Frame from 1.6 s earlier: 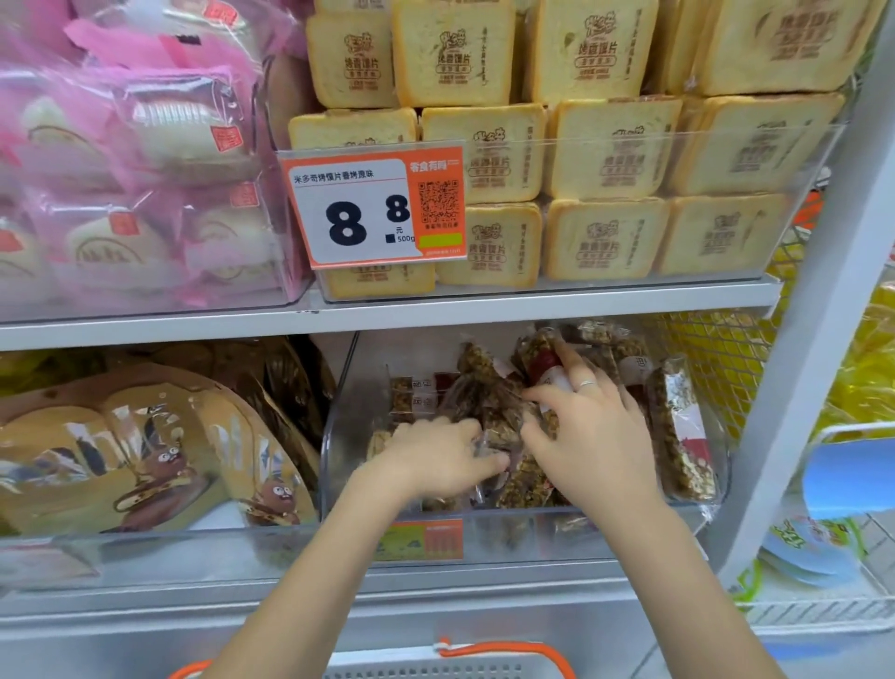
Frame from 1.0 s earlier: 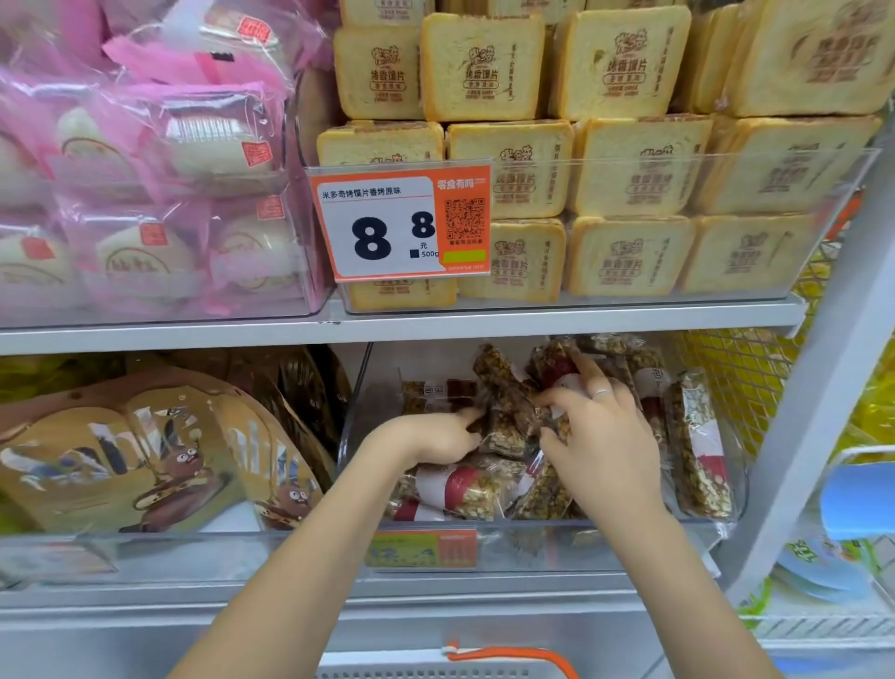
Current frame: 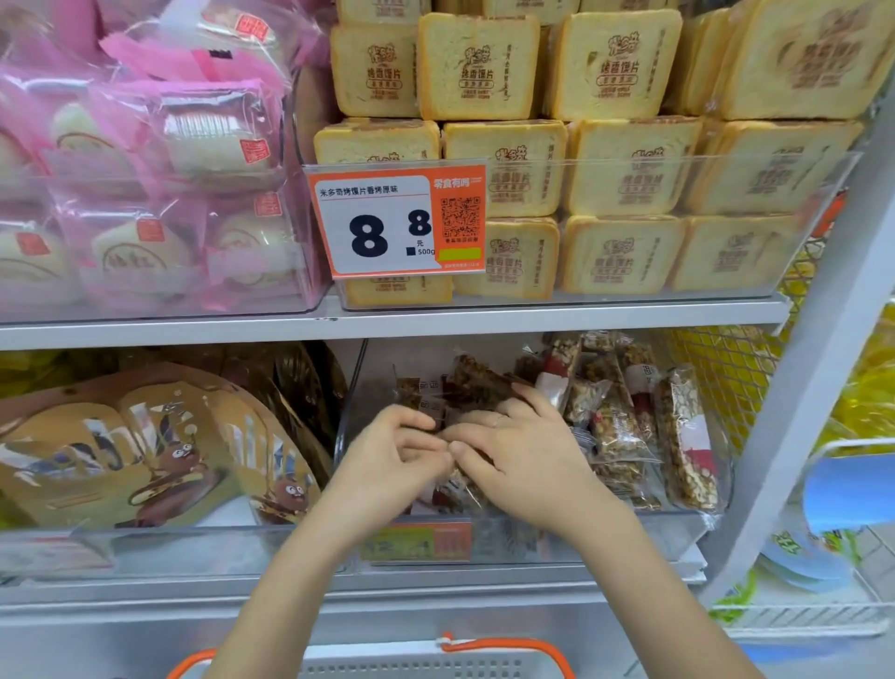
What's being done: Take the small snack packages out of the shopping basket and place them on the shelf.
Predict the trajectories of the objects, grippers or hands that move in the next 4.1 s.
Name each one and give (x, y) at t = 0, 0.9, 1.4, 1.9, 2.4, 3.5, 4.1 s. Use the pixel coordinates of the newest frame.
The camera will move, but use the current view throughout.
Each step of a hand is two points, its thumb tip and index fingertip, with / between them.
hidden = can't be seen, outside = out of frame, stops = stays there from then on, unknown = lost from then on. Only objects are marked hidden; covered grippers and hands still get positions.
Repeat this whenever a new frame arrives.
nut bar in clear wrapper with red-white band: hidden hidden hidden hidden (537, 476) (521, 466) (530, 456)
left hand: (453, 454)/(442, 426) (554, 376)/(534, 380) (541, 368)/(569, 388) (507, 437)/(491, 395) (468, 428)/(489, 381) (444, 414)/(462, 397) (408, 442)/(423, 421)
right hand: (453, 439)/(444, 443) (608, 423)/(610, 404) (536, 449)/(543, 389) (554, 432)/(565, 390) (556, 428)/(564, 386) (555, 458)/(516, 437) (542, 454)/(517, 425)

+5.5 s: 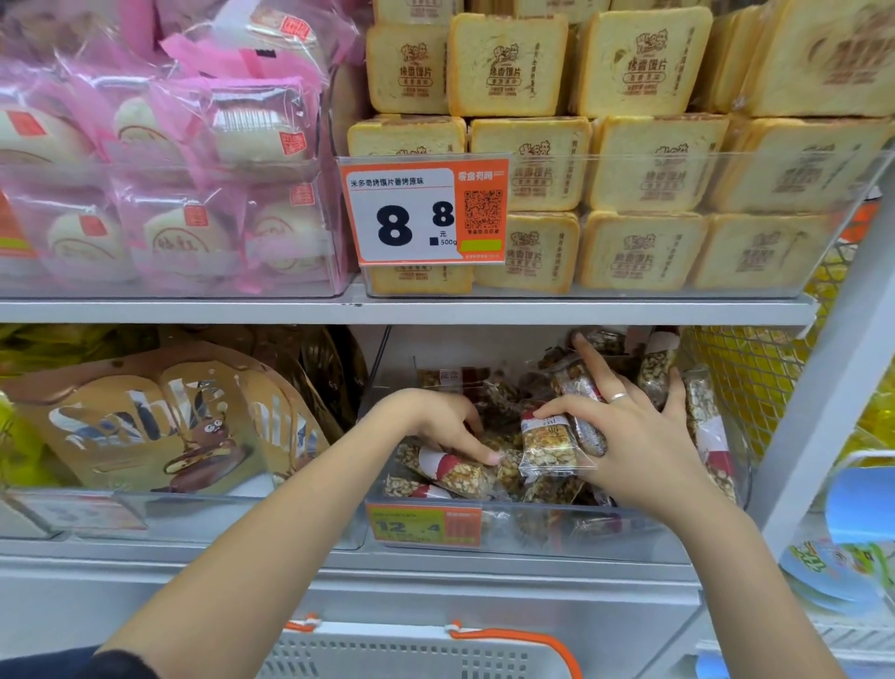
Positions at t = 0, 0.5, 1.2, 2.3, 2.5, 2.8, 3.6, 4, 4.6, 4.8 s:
nut bar in clear wrapper with red-white band: (447, 470) (447, 470) (463, 441) (462, 436) (464, 373) (477, 374) (459, 376) stops
nut bar in clear wrapper with red-white band: (548, 442) (549, 442) (553, 443) (553, 445) (536, 432) (513, 456) stops
left hand: (504, 457)/(478, 428) (438, 387)/(451, 354) (434, 449)/(453, 429) (456, 465)/(454, 417) (469, 397)/(449, 348) (456, 396)/(467, 337) (452, 453)/(455, 461) (469, 449)/(452, 453) (437, 468)/(487, 439) (445, 470)/(465, 434)

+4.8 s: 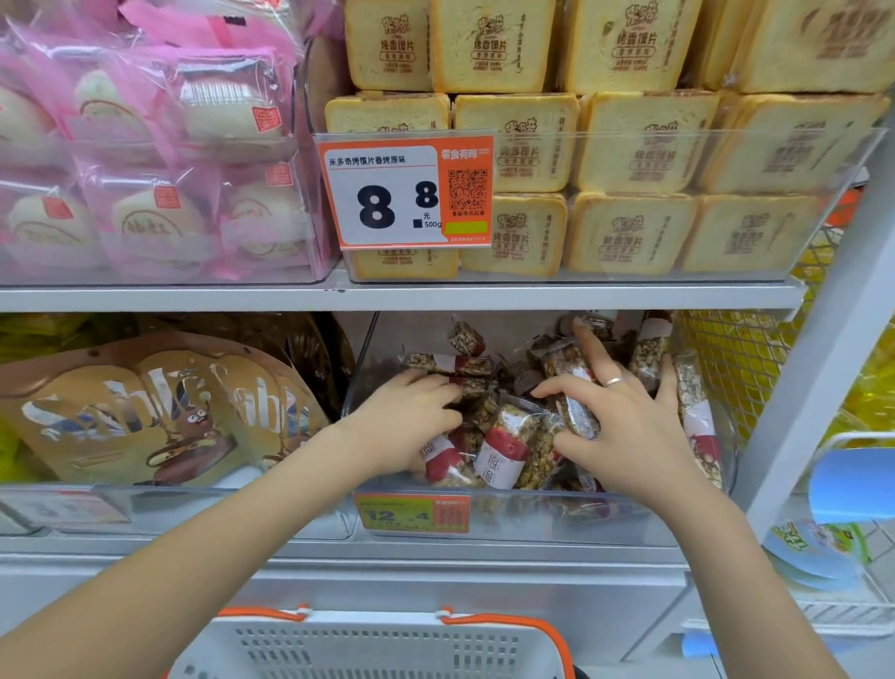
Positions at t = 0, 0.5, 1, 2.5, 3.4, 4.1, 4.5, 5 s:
nut bar in clear wrapper with red-white band: (505, 444) (505, 444) (474, 370) (464, 390) (441, 408) stops
nut bar in clear wrapper with red-white band: (445, 459) (440, 449) (436, 442) stops
nut bar in clear wrapper with red-white band: (466, 339) (466, 339) (466, 339) (466, 339) (474, 349) (458, 348) (466, 366) (453, 352)
left hand: (434, 459)/(454, 422) (471, 462)/(456, 432) (491, 383)/(484, 329) (468, 429)/(477, 377) (441, 343)/(447, 343) (446, 346)/(445, 312) (432, 361)/(468, 357) (439, 355)/(440, 345)

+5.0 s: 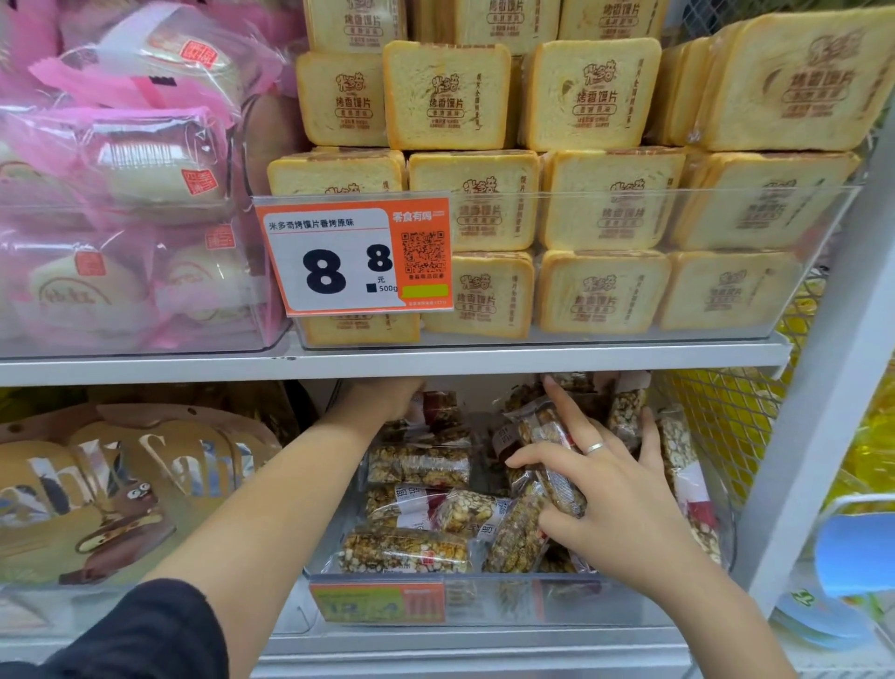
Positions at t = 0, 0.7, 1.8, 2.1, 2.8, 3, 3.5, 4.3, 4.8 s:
nut bar in clear wrapper with red-white band: (418, 466) (431, 453) (430, 444) stops
left hand: (415, 407)/(415, 397) (433, 488)/(431, 427) (412, 474)/(415, 435) (410, 457)/(421, 430) (394, 445)/(404, 394) (393, 444)/(400, 424) (406, 475)/(410, 450) (387, 461)/(400, 464) (426, 505)/(429, 475)

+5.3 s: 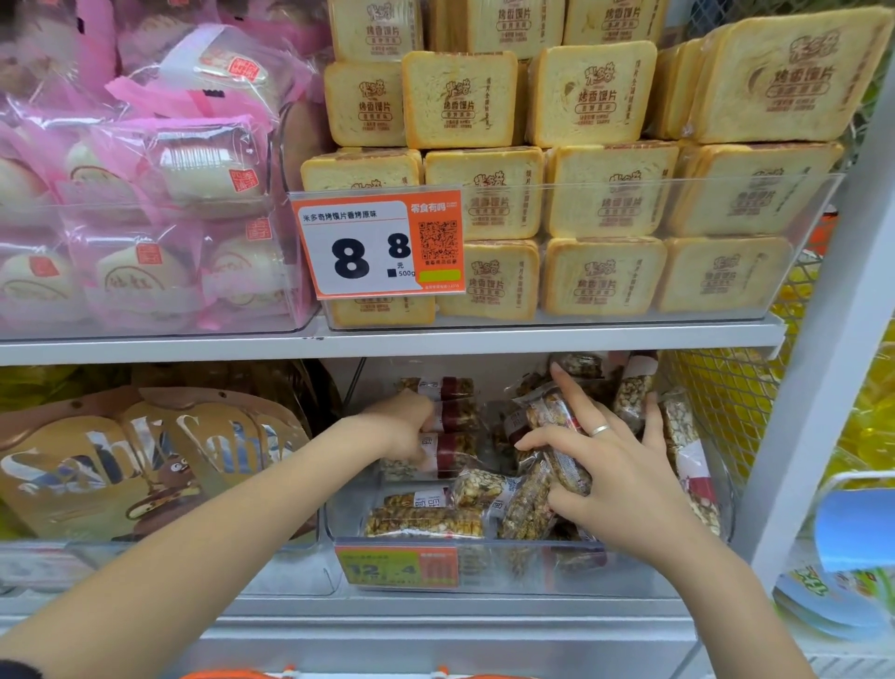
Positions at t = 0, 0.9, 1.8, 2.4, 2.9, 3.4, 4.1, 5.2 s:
nut bar in clear wrapper with red-white band: (482, 490) (482, 490) (468, 455) (442, 484) (448, 480) hidden hidden hidden
left hand: (427, 456)/(426, 433) (411, 466)/(419, 467) (454, 427)/(451, 441) (439, 490)/(450, 457) (403, 523)/(436, 505) (422, 488)/(459, 486) (463, 458)/(462, 428) (506, 464)/(491, 407)
right hand: (554, 488)/(521, 449) (555, 489)/(523, 450) (554, 487)/(522, 448) (551, 490)/(519, 450) (548, 489)/(518, 450) (549, 490)/(516, 450) (551, 481)/(520, 411) (546, 481)/(518, 412)

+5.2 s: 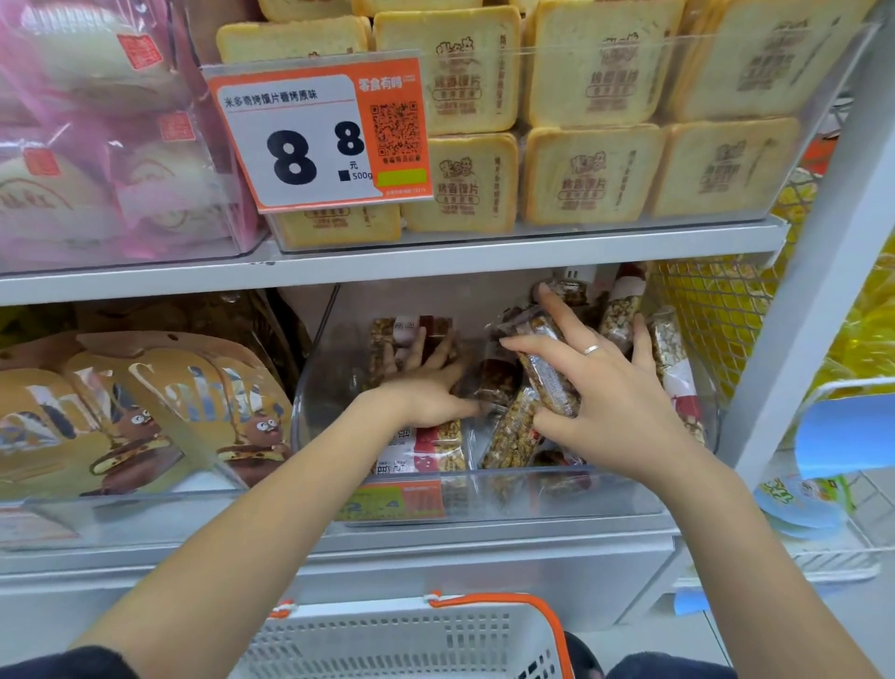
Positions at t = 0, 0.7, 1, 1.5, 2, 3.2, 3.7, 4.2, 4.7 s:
bunch of wrapped nut bars: (547, 367) (549, 366) (569, 361) (575, 379) (522, 342) (432, 350) stops
left hand: (490, 398)/(473, 342) (522, 387)/(498, 338) (599, 369)/(579, 363) (585, 349)/(587, 368) (536, 298)/(525, 310) (444, 375)/(439, 339) (439, 384)/(431, 332) (429, 391)/(432, 344) (434, 383)/(433, 353)
right hand: (530, 409)/(500, 341) (525, 408)/(536, 300) (538, 387)/(651, 298) (533, 392)/(645, 304) (493, 370)/(606, 272) (525, 417)/(567, 308) (495, 409)/(491, 312) (524, 376)/(568, 307) (485, 416)/(558, 362)

